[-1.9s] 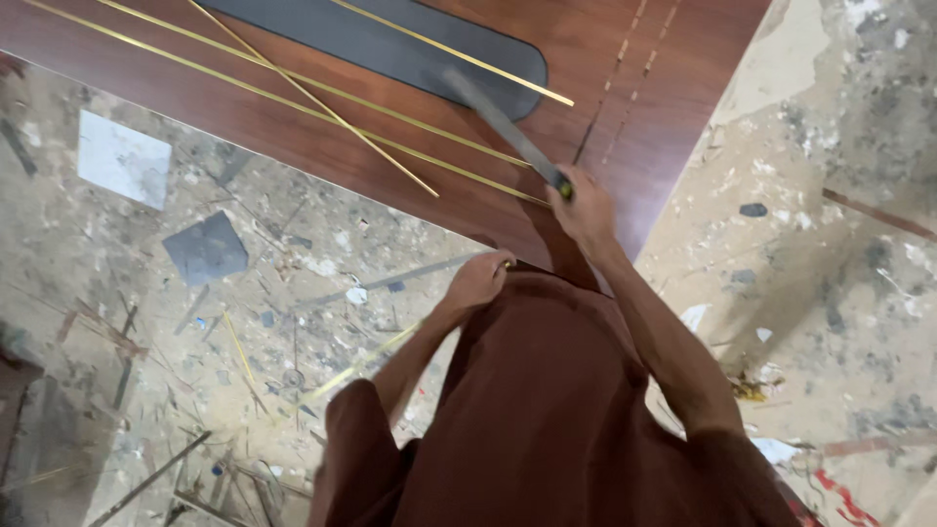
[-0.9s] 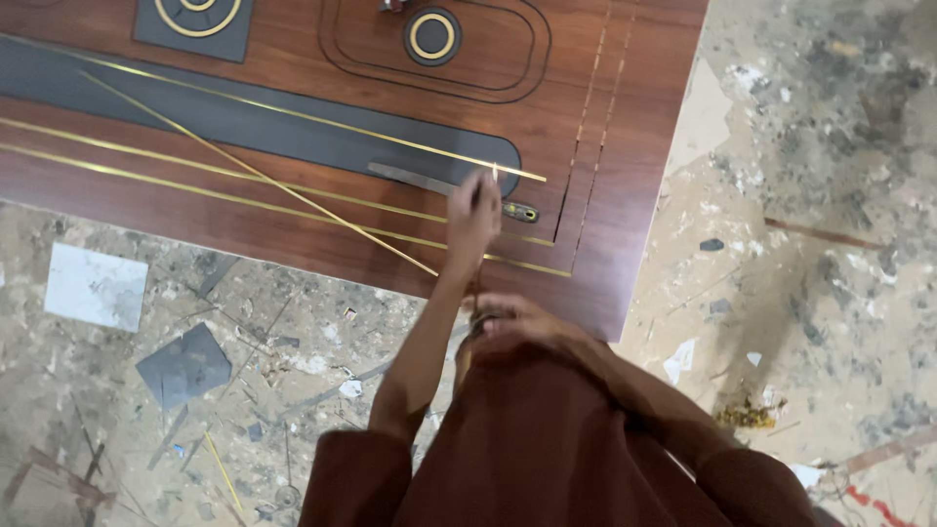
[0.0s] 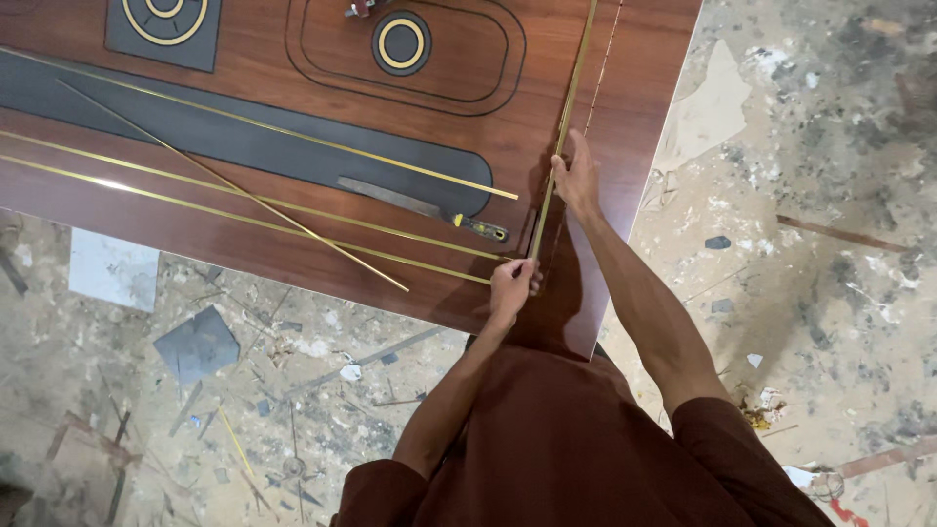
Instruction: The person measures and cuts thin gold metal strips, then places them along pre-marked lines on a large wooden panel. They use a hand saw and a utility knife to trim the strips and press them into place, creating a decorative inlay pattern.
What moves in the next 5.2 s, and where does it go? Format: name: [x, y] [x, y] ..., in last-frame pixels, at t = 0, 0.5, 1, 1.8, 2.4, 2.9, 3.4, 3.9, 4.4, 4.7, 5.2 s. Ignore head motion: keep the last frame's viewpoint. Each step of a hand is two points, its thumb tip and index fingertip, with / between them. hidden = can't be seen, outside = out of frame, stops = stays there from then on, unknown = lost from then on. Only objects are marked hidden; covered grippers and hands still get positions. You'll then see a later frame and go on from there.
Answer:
thin gold metal strip: [562, 139] [555, 148] [551, 170] [546, 141] stops
thin gold metal strip: [234, 187] [234, 187] [234, 187] [234, 187] [214, 189] [235, 207] [489, 314] [592, 358] [579, 341] [579, 347] [564, 293]
left hand: [534, 255]/[542, 260] [524, 281]/[524, 291] [472, 329]/[469, 332] [410, 295]/[401, 294] [374, 277]/[378, 273] [296, 235]/[303, 227] [415, 293]/[419, 291] [472, 339]/[481, 340] [480, 368]/[489, 369] [488, 393]/[497, 391] [520, 369]/[524, 369]
right hand: [547, 137]/[573, 107] [545, 153]/[563, 110] [547, 152]/[571, 111] [554, 185]/[563, 173] [413, 286]/[415, 281] [512, 326]/[505, 321] [723, 343]/[740, 333] [791, 337]/[840, 323] [726, 245]/[745, 225] [682, 252]/[689, 235] [624, 107]/[636, 44]

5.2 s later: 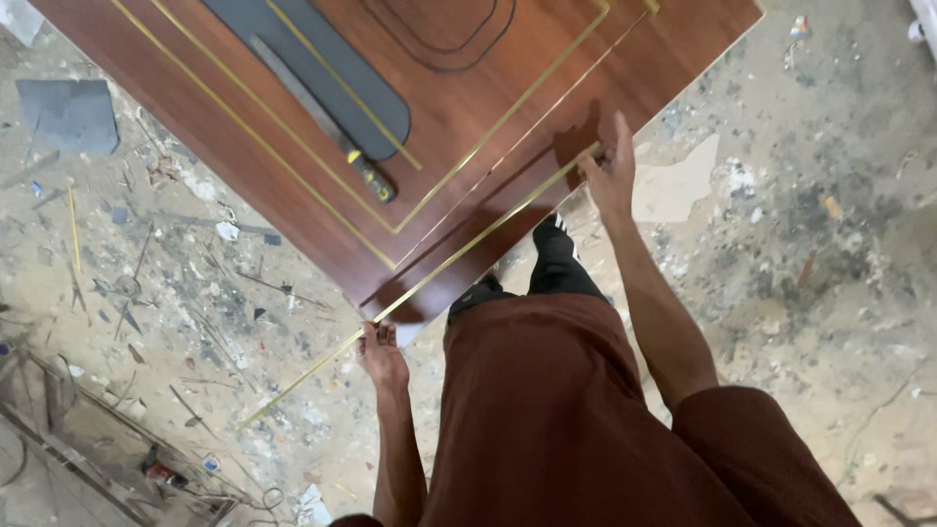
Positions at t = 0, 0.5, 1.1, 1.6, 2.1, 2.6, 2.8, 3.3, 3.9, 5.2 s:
thin gold metal strip: [420, 285] [461, 249] [468, 249] [453, 255] [450, 253] [456, 250] [450, 255] [463, 219] [483, 187] [484, 188]
left hand: [362, 323]/[367, 324] [410, 302]/[411, 303] [418, 300]/[420, 299] [424, 286]/[425, 285] [425, 274]/[425, 272] [427, 283]/[426, 281] [421, 284]/[422, 283] [421, 255]/[424, 256] [423, 238]/[429, 246] [431, 227]/[441, 239]
right hand: [578, 152]/[621, 101] [604, 88]/[652, 21] [631, 27]/[637, 18] [626, 9]/[628, 6] [631, 9]/[631, 2] [627, 23]/[643, 10] [634, 23]/[642, 14] [604, 104]/[596, 78] [603, 104]/[599, 75] [629, 79]/[630, 49]

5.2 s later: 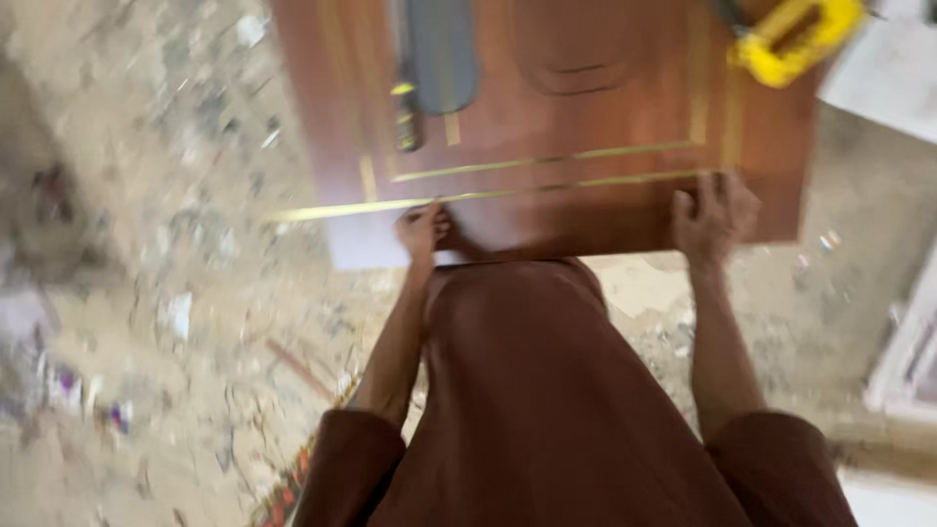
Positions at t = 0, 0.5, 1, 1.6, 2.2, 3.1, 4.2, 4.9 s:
thin gold metal strip: [505, 192] [495, 196] [506, 202] [510, 205] [509, 205] [507, 204] [483, 203] [481, 203]
left hand: [439, 189]/[440, 204] [370, 220]/[360, 205] [391, 227]/[397, 205] [399, 224]/[402, 208] [404, 211]/[404, 208] [413, 215]/[397, 209] [417, 212]/[402, 209] [411, 209]/[393, 204]
right hand: [682, 198]/[703, 176] [713, 200]/[723, 173] [708, 185]/[736, 161] [710, 189]/[728, 170] [707, 189]/[748, 161] [714, 193]/[741, 171] [718, 146]/[742, 136] [419, 214]/[418, 209]

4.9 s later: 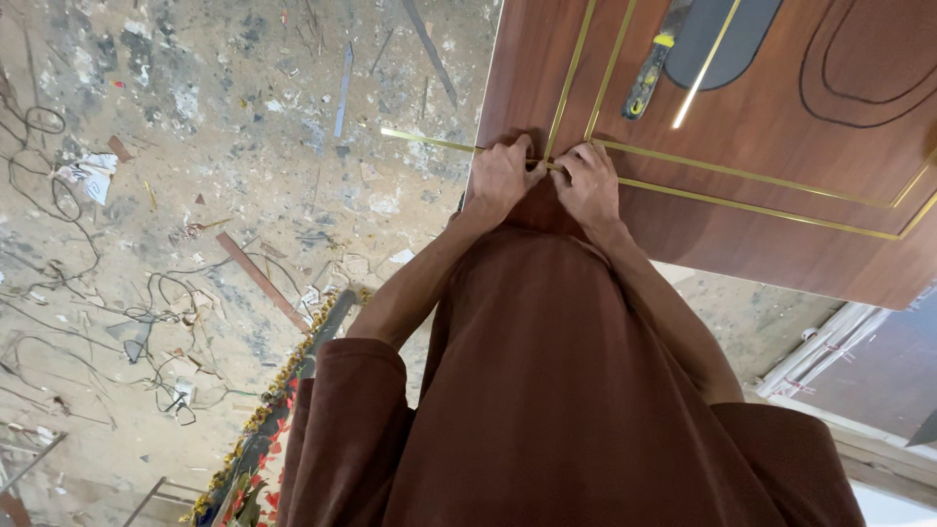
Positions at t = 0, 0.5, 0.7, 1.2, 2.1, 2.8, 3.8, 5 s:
thin gold metal strip: [641, 186] [644, 185] [645, 183] [651, 179] [703, 267] [788, 285] outside outside
hacksaw with yellow handle and red frame: hidden hidden hidden hidden outside outside outside [927, 206]
left hand: [546, 163]/[525, 149] [543, 164]/[531, 145] [545, 162]/[535, 148] [544, 164]/[527, 155] [581, 230]/[565, 223] [655, 246]/[637, 243] [815, 158]/[786, 147] [864, 183]/[831, 175]
right hand: [555, 172]/[558, 166] [553, 169]/[558, 168] [552, 168]/[558, 168] [549, 168]/[556, 169] [591, 231]/[592, 225] outside [847, 336]/[869, 331] [757, 311]/[767, 317]

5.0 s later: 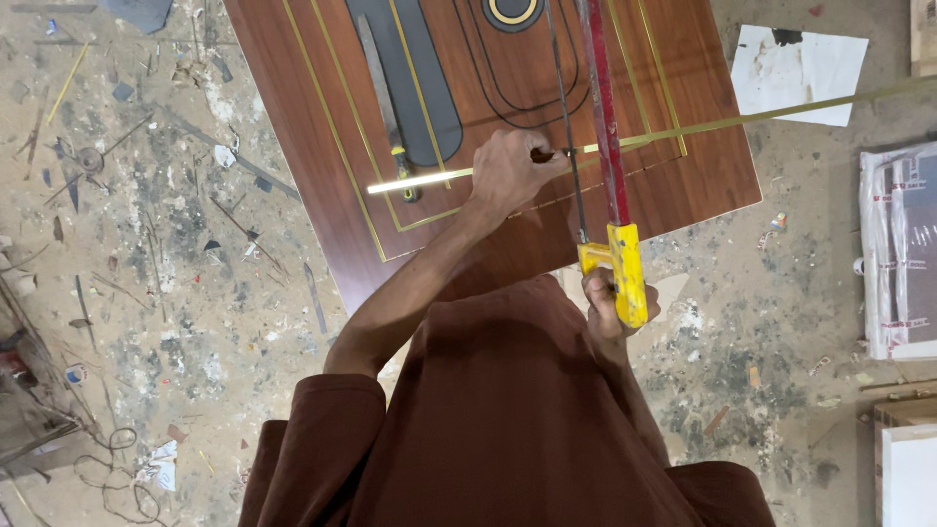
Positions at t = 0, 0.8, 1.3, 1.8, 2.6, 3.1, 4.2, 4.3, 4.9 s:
thin gold metal strip: [651, 138] [646, 168] [609, 146] [436, 136] [353, 227] [378, 245] [357, 257] [357, 260] [348, 275]
hacksaw with yellow handle and red frame: [594, 146] [590, 135] [792, 209] [748, 289] [647, 361] [563, 464] [436, 375] [431, 373] [408, 367]
left hand: [561, 158]/[545, 166] [567, 180]/[547, 187] [547, 178]/[552, 170] [477, 204]/[472, 203] [400, 281]/[397, 287] [407, 294]/[405, 305] [383, 341]/[388, 342] [380, 344]/[384, 342] [369, 347]/[375, 347]
right hand: [598, 282]/[610, 281] [594, 260]/[598, 252] [680, 318]/[704, 329] [740, 358]/[764, 356] [645, 422]/[661, 424] outside [388, 428]/[405, 428] [380, 422]/[390, 423] [358, 414]/[338, 412]

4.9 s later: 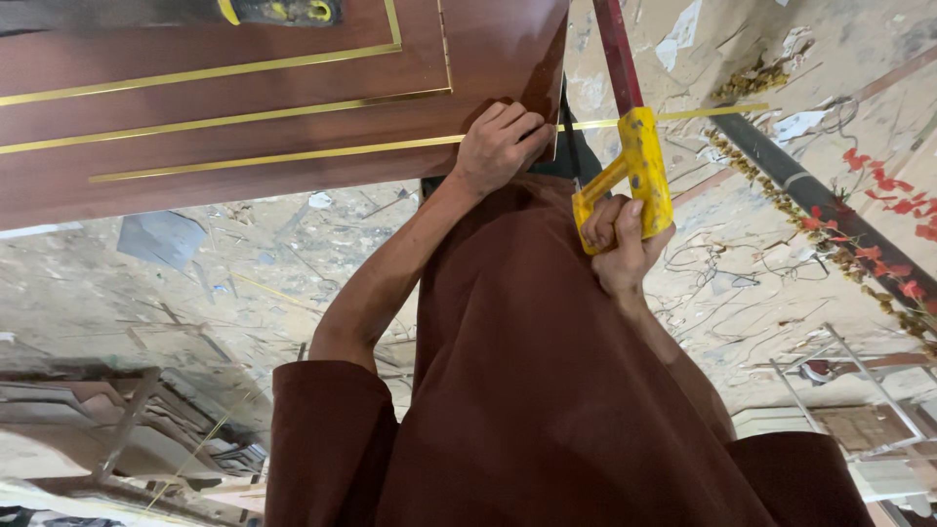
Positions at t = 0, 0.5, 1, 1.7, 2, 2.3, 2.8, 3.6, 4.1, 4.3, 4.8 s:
hacksaw with yellow handle and red frame: [608, 110] [601, 109] [601, 114] [593, 101] [595, 151] [592, 127] [594, 136] [596, 131] [598, 164] [591, 111] [593, 114]
right hand: [635, 200]/[617, 219] [630, 198]/[609, 224] [626, 201]/[604, 230] [616, 177]/[599, 212] [619, 273]/[608, 270] [610, 241]/[594, 259] [610, 253]/[593, 265] [613, 258]/[600, 284] [624, 293]/[611, 325] [611, 228]/[597, 260] [618, 243]/[598, 268]

